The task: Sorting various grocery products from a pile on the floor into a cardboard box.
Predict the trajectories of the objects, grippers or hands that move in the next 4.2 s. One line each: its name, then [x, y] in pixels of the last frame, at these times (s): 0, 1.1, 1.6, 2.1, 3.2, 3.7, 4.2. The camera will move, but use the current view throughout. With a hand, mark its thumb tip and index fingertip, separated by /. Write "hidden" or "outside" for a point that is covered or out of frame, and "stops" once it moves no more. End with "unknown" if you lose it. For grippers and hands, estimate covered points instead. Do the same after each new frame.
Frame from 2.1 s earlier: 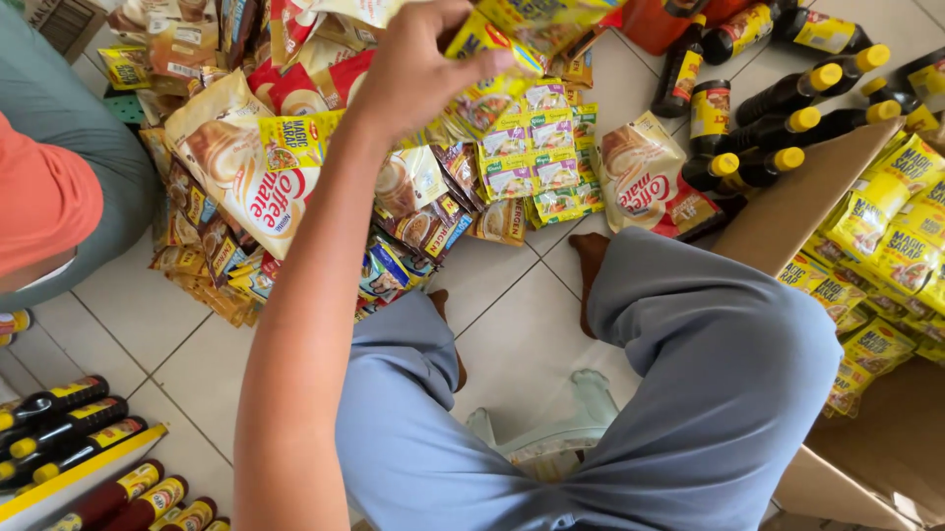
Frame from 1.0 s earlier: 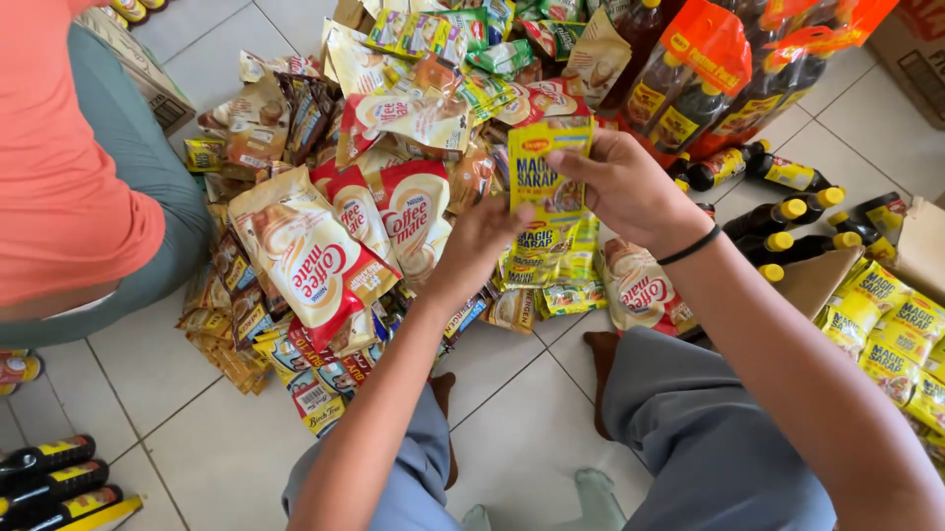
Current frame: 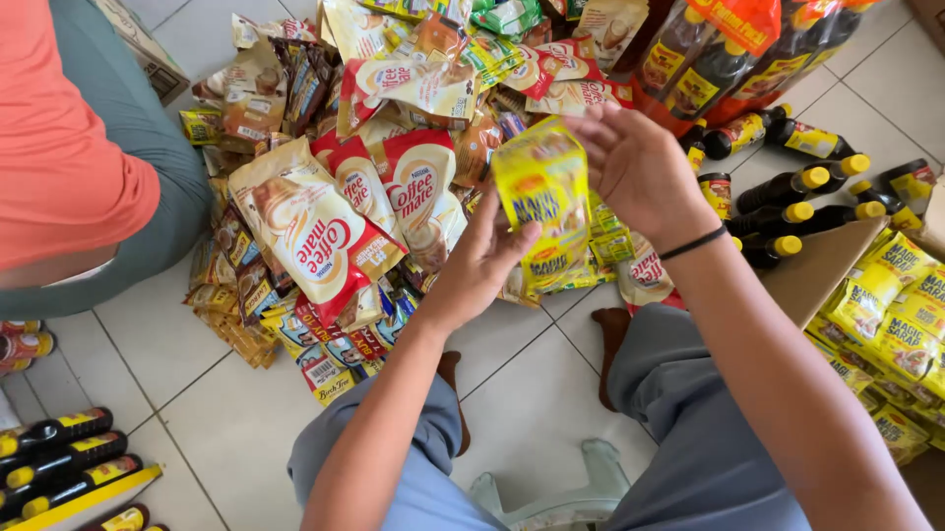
strip of yellow Magic Sarap sachets: [545, 204] [517, 220] [540, 206] [548, 171] [461, 193] [532, 175] [538, 147]
left hand: [534, 221]/[529, 171] [485, 182]/[503, 180] [508, 216]/[524, 207] [494, 198]/[491, 185] [418, 177]/[412, 158] [475, 159]/[459, 153] [496, 157]/[486, 148]
right hand: [606, 114]/[590, 108] [564, 136]/[506, 188] [575, 113]/[554, 119] [616, 81]/[592, 71] [541, 177]/[513, 195] [564, 124]/[552, 120] [566, 101]/[544, 94]

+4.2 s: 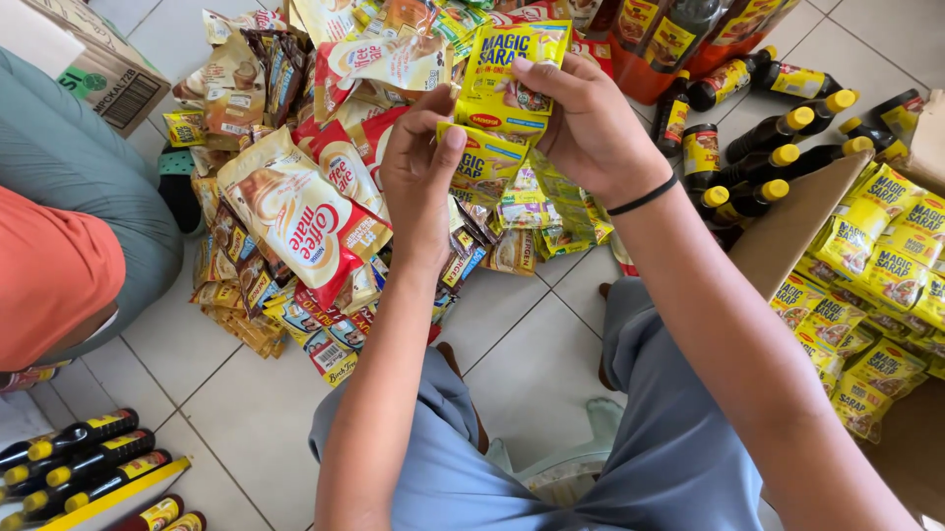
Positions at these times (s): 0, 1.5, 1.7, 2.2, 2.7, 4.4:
strip of yellow Magic Sarap sachets: [502, 118] [488, 150] [492, 142] [468, 137] [482, 145] [459, 172]
left hand: [456, 134]/[446, 124] [405, 119]/[415, 120] [439, 116]/[439, 103] [438, 103]/[416, 94] [448, 105]/[459, 107] [413, 167]/[422, 135]
right hand: [526, 62]/[503, 56] [568, 95]/[550, 92] [535, 87]/[521, 88] [479, 97]/[457, 81] [498, 76]/[487, 101] unknown

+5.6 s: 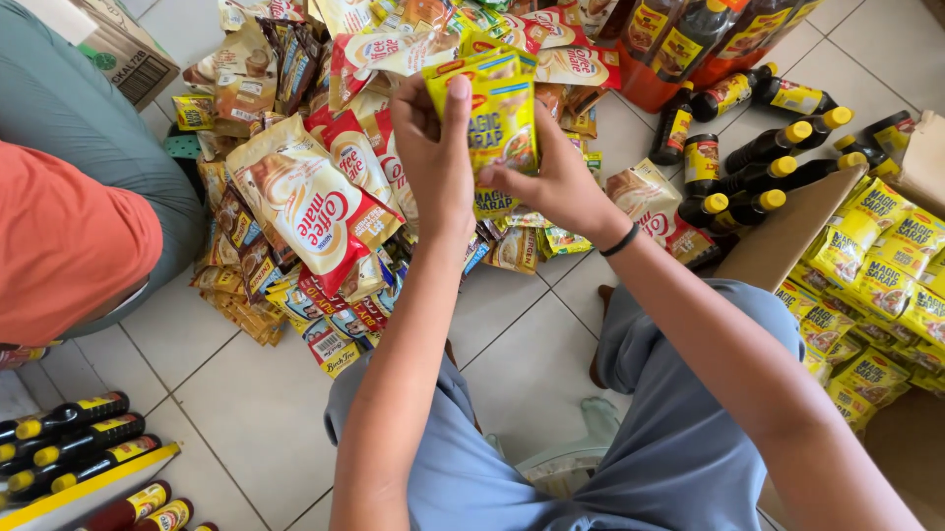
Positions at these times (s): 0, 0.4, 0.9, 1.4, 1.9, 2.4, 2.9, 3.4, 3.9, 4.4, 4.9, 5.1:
strip of yellow Magic Sarap sachets: [492, 125] [538, 137] [504, 144] [489, 155] [507, 166] [515, 167] [498, 174] [525, 146] outside [839, 422] [788, 375] [782, 373]
left hand: [454, 85]/[438, 74] [404, 80]/[434, 73] [476, 104]/[492, 91] [460, 114]/[473, 107] [467, 115]/[463, 108] [468, 130]/[447, 89] [490, 133]/[488, 117] [529, 123]/[517, 101] outside [784, 384]/[805, 359] [749, 389]/[779, 357] [757, 390]/[785, 358]
right hand: [484, 176]/[495, 108] [547, 149]/[523, 117] [508, 158]/[534, 82] [528, 166]/[521, 138] [528, 126]/[499, 126] [534, 126]/[495, 135] [521, 137]/[516, 120] [554, 167]/[560, 137] outside [873, 426]/[844, 409] [813, 373]/[798, 364] [808, 369]/[797, 364]

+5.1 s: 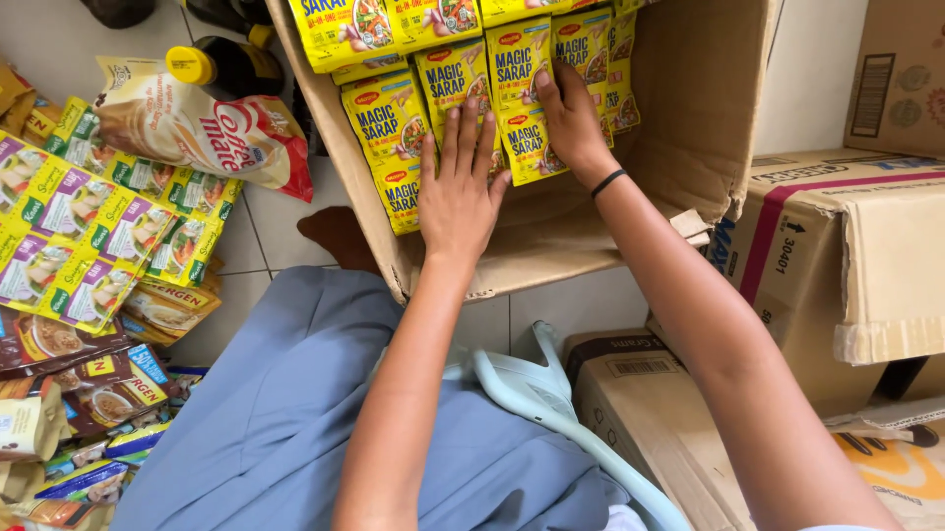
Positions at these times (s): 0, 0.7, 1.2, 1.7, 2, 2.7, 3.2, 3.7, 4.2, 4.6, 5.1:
cardboard box of Magic Sarap sachets: [532, 96] [532, 96] [532, 96] [532, 96] [532, 96] [532, 96] [532, 96] [532, 96] [532, 96] [551, 53] [555, 70]
left hand: [508, 175]/[492, 112] [512, 177]/[496, 113] [513, 195]/[482, 120] [496, 218]/[444, 134] [322, 364]/[172, 313] outside outside outside [445, 285]/[409, 271] [459, 297]/[444, 292] [467, 308]/[464, 298]
right hand: [540, 71]/[534, 62] [511, 133]/[534, 54] [517, 162]/[528, 73] [521, 191]/[514, 104] [478, 226]/[475, 133] outside outside/[119, 510] outside [629, 259]/[600, 268] [664, 258]/[672, 243] [716, 263]/[705, 277]

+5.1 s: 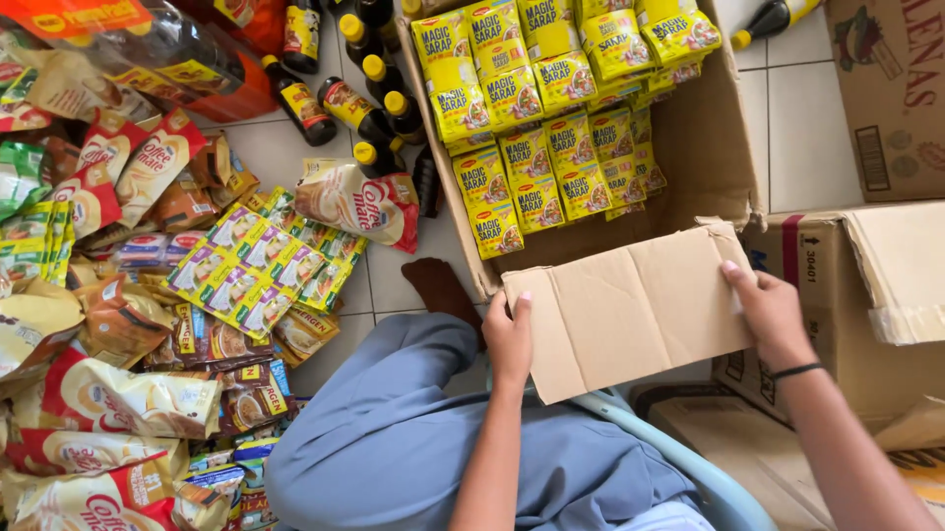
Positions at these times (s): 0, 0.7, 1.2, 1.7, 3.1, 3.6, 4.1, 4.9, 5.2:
cardboard box of Magic Sarap sachets: [583, 133] [581, 126] [575, 125] [574, 122] [605, 134] [614, 135] [607, 136] [592, 145] [586, 141]
left hand: [525, 293]/[523, 291] [552, 290]/[539, 269] [539, 283]/[512, 262] [455, 281]/[470, 291] [496, 281]/[508, 292] [481, 259]/[491, 260] [440, 236]/[436, 247] [319, 136]/[333, 129] [419, 176]/[398, 140]
right hand: [730, 265]/[728, 285] [686, 271]/[690, 240] [637, 293]/[639, 243] [624, 295]/[634, 244] [613, 297]/[608, 268] [534, 316]/[538, 309] [531, 316]/[532, 314] [526, 334]/[509, 350] [556, 321]/[532, 333]

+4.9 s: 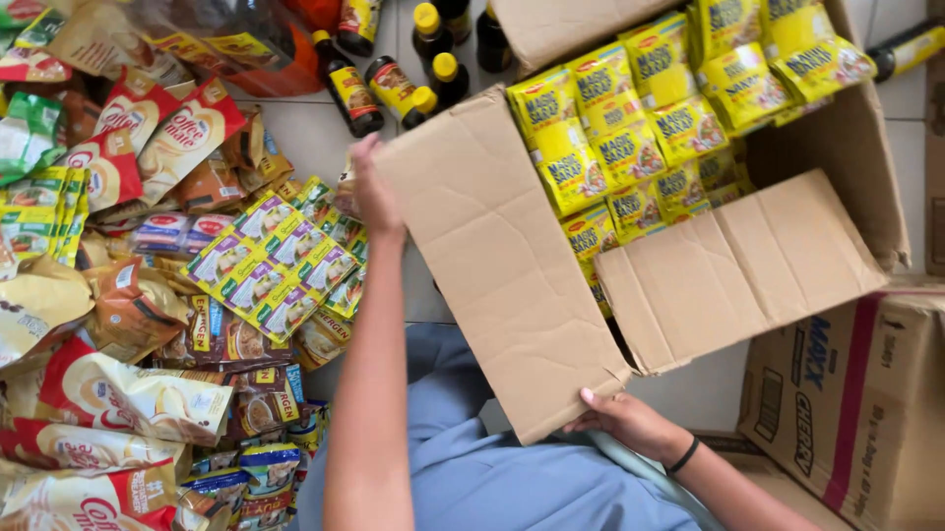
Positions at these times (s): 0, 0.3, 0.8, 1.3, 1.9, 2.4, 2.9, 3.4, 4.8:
cardboard box of Magic Sarap sachets: [687, 184] [693, 186] [724, 180] [701, 171] [719, 147] [757, 135] [735, 130] [731, 130] [713, 140]
left hand: [378, 150]/[391, 139] [497, 216]/[478, 174] [671, 279]/[662, 217] [672, 275]/[656, 212] [698, 204]/[690, 140] [818, 139]/[848, 72] [796, 158]/[808, 104] [759, 157]/[774, 96] [584, 68]/[571, 43]
right hand: [588, 391]/[563, 402] [625, 383]/[596, 393] [695, 398]/[656, 399] [908, 242]/[908, 241] outside outside [863, 117]/[866, 70] [802, 125]/[817, 78] [650, 108]/[713, 31]

